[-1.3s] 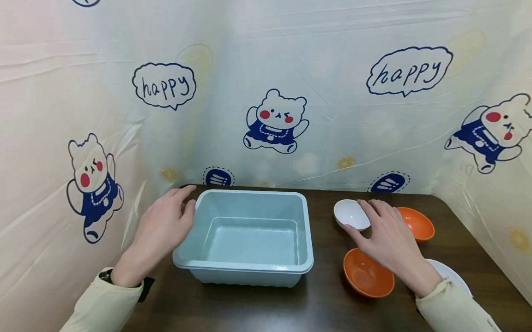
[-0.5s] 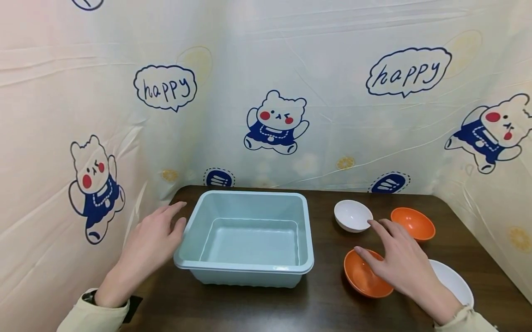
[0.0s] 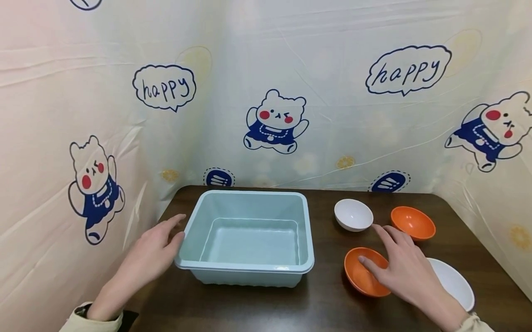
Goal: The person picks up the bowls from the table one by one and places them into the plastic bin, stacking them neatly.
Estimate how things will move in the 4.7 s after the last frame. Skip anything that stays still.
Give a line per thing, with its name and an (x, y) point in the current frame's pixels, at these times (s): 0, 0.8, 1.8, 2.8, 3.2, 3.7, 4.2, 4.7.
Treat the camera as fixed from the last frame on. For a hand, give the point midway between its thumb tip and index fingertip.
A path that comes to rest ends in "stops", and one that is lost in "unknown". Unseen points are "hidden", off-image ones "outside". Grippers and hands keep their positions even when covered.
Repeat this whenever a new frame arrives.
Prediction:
right hand: (359, 243) (356, 261) (359, 274) (361, 273) (362, 271) (362, 267) (363, 265) (364, 260)

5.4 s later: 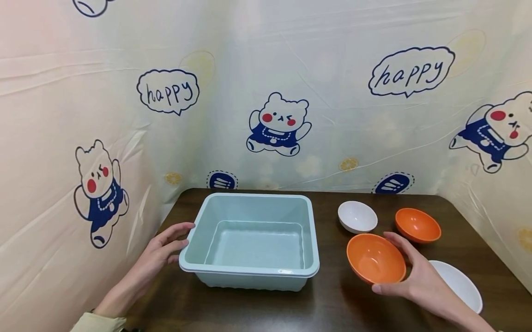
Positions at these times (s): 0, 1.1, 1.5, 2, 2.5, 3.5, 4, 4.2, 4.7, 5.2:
orange bowl: (376, 259) (370, 244) (365, 239) (358, 232) (350, 223) (327, 210) (306, 207) (301, 206) (289, 206) (279, 205)
right hand: (371, 256) (365, 243) (360, 236) (353, 229) (345, 222) (321, 207) (300, 204) (295, 204) (283, 203) (272, 202)

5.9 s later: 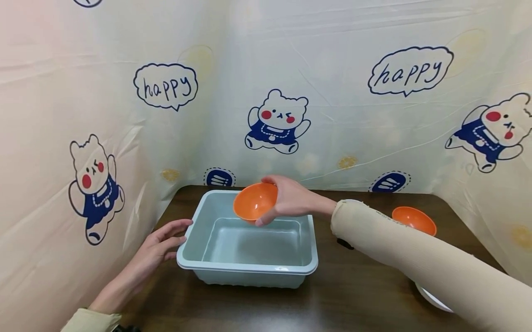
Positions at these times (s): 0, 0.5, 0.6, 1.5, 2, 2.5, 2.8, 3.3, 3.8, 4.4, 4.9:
orange bowl: (256, 202) (246, 204) (243, 204) (227, 210) (224, 214) (223, 217) (222, 218) (224, 223) (223, 228) stops
right hand: (252, 200) (241, 202) (238, 203) (222, 209) (220, 213) (219, 217) (218, 218) (219, 222) (219, 228) (221, 232) (222, 233)

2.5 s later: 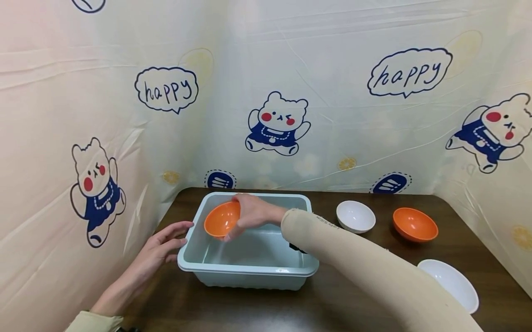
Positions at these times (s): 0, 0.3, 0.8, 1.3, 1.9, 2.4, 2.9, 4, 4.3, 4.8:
orange bowl: (224, 219) (223, 220) (224, 225) (224, 230) (226, 233) (226, 233) stops
right hand: (219, 219) (218, 220) (220, 224) (220, 230) (222, 234) (222, 235) (221, 238) (223, 240) stops

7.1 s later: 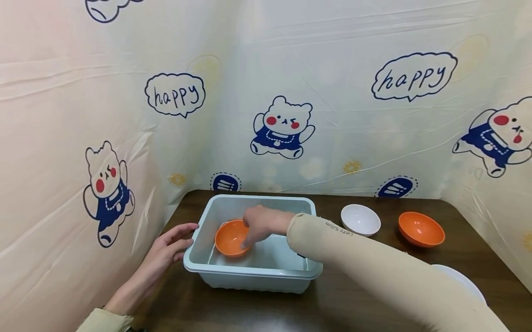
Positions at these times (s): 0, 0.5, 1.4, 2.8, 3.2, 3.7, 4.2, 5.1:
right hand: (235, 239) (245, 230) (289, 243) (341, 264) (346, 269) (358, 267) (376, 264) (410, 268)

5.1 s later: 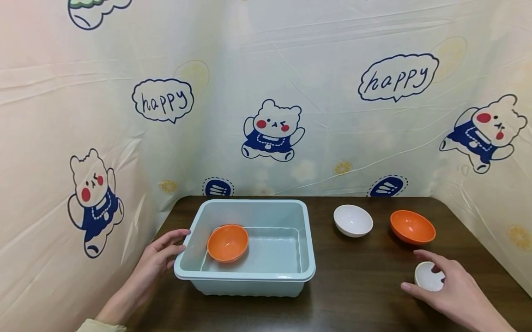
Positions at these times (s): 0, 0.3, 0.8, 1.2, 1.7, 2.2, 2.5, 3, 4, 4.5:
white bowl: (441, 284) (441, 284) (441, 284) (441, 284) (443, 287) (438, 284) (438, 285) (438, 282) (415, 274) (403, 265)
right hand: (403, 267) (416, 272) (434, 283) (436, 287) (437, 287) (432, 285) (433, 285) (438, 278) (415, 268) (402, 260)

